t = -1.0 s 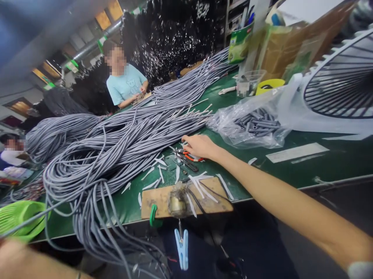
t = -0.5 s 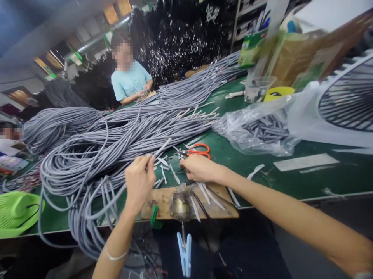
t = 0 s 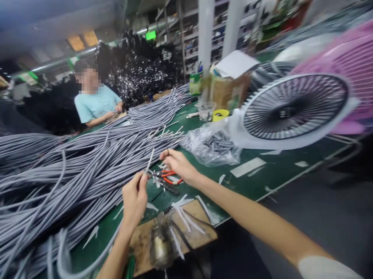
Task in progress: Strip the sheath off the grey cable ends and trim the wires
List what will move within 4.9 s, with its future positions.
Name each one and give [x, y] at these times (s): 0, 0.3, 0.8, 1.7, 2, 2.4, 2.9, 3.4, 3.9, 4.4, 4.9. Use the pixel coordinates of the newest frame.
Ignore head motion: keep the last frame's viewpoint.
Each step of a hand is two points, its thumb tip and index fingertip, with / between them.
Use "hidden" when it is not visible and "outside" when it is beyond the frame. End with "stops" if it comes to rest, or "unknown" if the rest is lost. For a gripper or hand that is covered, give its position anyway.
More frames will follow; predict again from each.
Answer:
grey cable: [146, 170] [155, 178] [155, 179] [147, 176] [150, 177] [149, 179] [147, 179] [149, 180] [148, 179] [146, 181] [140, 177]
thin dark metal pick: [168, 152] [177, 160] [174, 168] [165, 180] [166, 180] [164, 182] [164, 181] [164, 183] [161, 185] [159, 189] [160, 185]
left hand: [146, 175]/[152, 177] [156, 181]/[160, 189] [156, 181]/[160, 181] [146, 179]/[151, 171] [149, 179]/[152, 172] [148, 179]/[153, 174] [147, 181]/[150, 176] [147, 183]/[149, 176] [147, 183]/[150, 177] [144, 183]/[149, 177] [137, 176]/[145, 183]
right hand: [166, 158]/[159, 161] [154, 160]/[156, 168] [150, 169]/[155, 173] [154, 176]/[161, 185] [153, 176]/[159, 185] [153, 177]/[158, 184] [153, 175]/[159, 182] [152, 178]/[158, 187] [151, 180]/[157, 187] [149, 181]/[154, 187] [141, 194]/[147, 201]

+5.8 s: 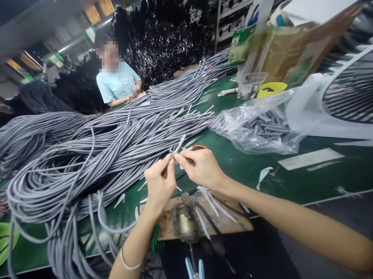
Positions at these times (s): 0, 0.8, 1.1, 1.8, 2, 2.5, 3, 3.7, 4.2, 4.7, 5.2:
grey cable: [173, 155] [170, 155] [169, 156] [173, 158] [146, 154] [167, 153] [172, 155] [174, 156] [165, 155] [170, 157] [170, 158]
thin dark metal pick: [189, 160] [189, 160] [191, 158] [192, 164] [191, 163] [188, 159] [191, 158] [193, 151] [193, 159] [191, 163] [191, 164]
left hand: [173, 160]/[175, 156] [172, 157]/[173, 168] [172, 157]/[174, 168] [172, 156]/[171, 168] [156, 150]/[155, 160] [170, 154]/[170, 163] [176, 157]/[171, 169] [178, 158]/[178, 167] [165, 159]/[166, 153] [168, 160]/[170, 155] [167, 160]/[169, 156]
right hand: [176, 154]/[184, 167] [177, 155]/[181, 165] [178, 153]/[184, 164] [176, 162]/[179, 170] [169, 195]/[174, 197] [175, 154]/[181, 166] [176, 155]/[177, 167] [176, 148]/[180, 154] [179, 152]/[178, 159] [179, 155]/[180, 160] [179, 156]/[181, 160]

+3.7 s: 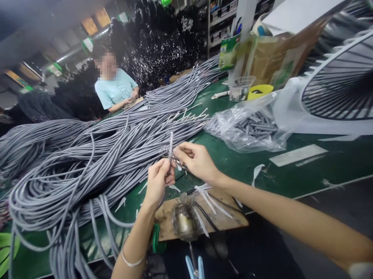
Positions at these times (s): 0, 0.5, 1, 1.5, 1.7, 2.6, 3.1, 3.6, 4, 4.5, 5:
grey cable: [170, 158] [162, 157] [166, 159] [167, 160] [166, 160] [168, 165] [162, 158] [172, 164] [172, 163] [174, 165] [173, 159]
thin dark metal pick: [188, 153] [188, 160] [187, 164] [187, 165] [187, 165] [186, 173] [189, 152] [186, 155] [186, 151] [194, 151] [202, 151]
left hand: [173, 160]/[175, 169] [162, 161]/[163, 156] [165, 162]/[167, 158] [164, 163]/[166, 158] [164, 163]/[166, 158] [166, 165]/[170, 161] [161, 158]/[165, 164] [173, 166]/[173, 178] [173, 164]/[173, 175] [172, 165]/[177, 175] [171, 163]/[170, 178]
right hand: [172, 150]/[176, 156] [175, 154]/[175, 161] [175, 157]/[176, 162] [175, 157]/[178, 162] [175, 157]/[179, 162] [173, 164]/[173, 171] [170, 161]/[177, 161] [170, 164]/[170, 162] [169, 159]/[176, 160] [172, 157]/[176, 161] [178, 153]/[173, 144]

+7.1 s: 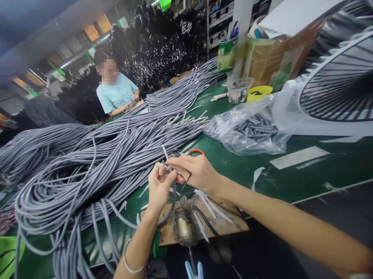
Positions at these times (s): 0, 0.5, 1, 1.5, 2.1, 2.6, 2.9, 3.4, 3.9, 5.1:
grey cable: [171, 169] [173, 169] [160, 166] [165, 166] [165, 168] [166, 168] [165, 167] [166, 167] [171, 165] [165, 171]
thin dark metal pick: [186, 181] [192, 152] [190, 159] [188, 167] [189, 168] [188, 169] [187, 169] [188, 169] [189, 163] hidden
left hand: [178, 170]/[161, 175] [179, 171]/[157, 178] [163, 168]/[160, 162] [167, 169]/[166, 164] [168, 171]/[166, 166] [168, 171]/[167, 168] [168, 171]/[165, 167] [170, 171]/[166, 167] [171, 171]/[174, 168] [173, 172]/[167, 182]
right hand: [175, 166]/[165, 164] [177, 154]/[177, 149] [181, 146]/[186, 149] [172, 164]/[176, 175] [171, 167]/[177, 178] [168, 168]/[178, 179] [168, 168]/[177, 179] [168, 166]/[177, 178] [174, 162]/[177, 172] [167, 159]/[179, 169]

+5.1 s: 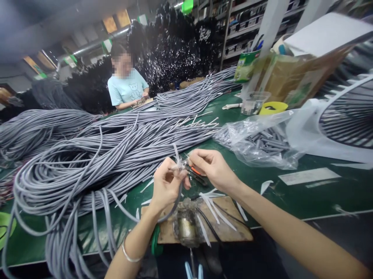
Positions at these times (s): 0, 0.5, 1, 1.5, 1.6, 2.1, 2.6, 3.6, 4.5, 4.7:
grey cable: [180, 167] [180, 169] [186, 168] [183, 165] [181, 163] [173, 165] [181, 167] [170, 165] [183, 170] [191, 164]
thin dark metal pick: hidden hidden [202, 160] [212, 150] [215, 151] [210, 157] [201, 167] [195, 176] [194, 179] [197, 174]
left hand: [188, 170]/[179, 178] [187, 176]/[182, 195] [193, 171]/[172, 177] [188, 170]/[171, 173] [186, 166]/[173, 163] [168, 157]/[172, 166] [176, 162]/[180, 170] [161, 156]/[164, 165] [167, 155]/[169, 172] [143, 150]/[148, 166]
right hand: [187, 154]/[193, 167] [216, 126]/[226, 138] [187, 162]/[191, 167] [198, 146]/[200, 153] [199, 147]/[202, 154] [197, 152]/[201, 160] [192, 159]/[189, 156] [191, 167]/[185, 172] [183, 172]/[181, 175] [188, 166]/[187, 171]

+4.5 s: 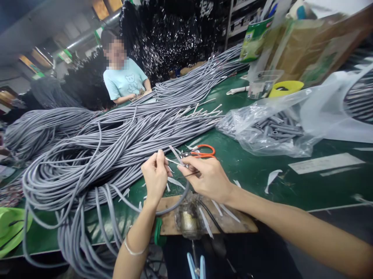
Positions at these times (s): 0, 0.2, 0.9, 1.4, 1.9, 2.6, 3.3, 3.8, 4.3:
grey cable: [182, 164] [189, 158] [185, 157] [190, 155] [166, 155] [194, 166] [198, 156] [195, 159] [193, 162]
thin dark metal pick: [193, 173] [196, 168] [194, 161] [201, 156] [209, 154] [231, 150] [219, 150] [217, 156] [221, 164]
left hand: [164, 149]/[167, 167] [139, 146]/[145, 162] [176, 154]/[174, 159] [183, 163]/[173, 152] [172, 157]/[180, 157] [186, 161]/[196, 163] [189, 188]/[190, 196] [191, 163]/[196, 159] [180, 163]/[190, 154]
right hand: [182, 166]/[179, 169] [186, 160]/[186, 165] [182, 160]/[189, 167] [184, 155]/[190, 162] [195, 153]/[192, 161] [209, 147]/[206, 158] [200, 146]/[200, 149] [198, 155]/[198, 158] [202, 159]/[207, 175]

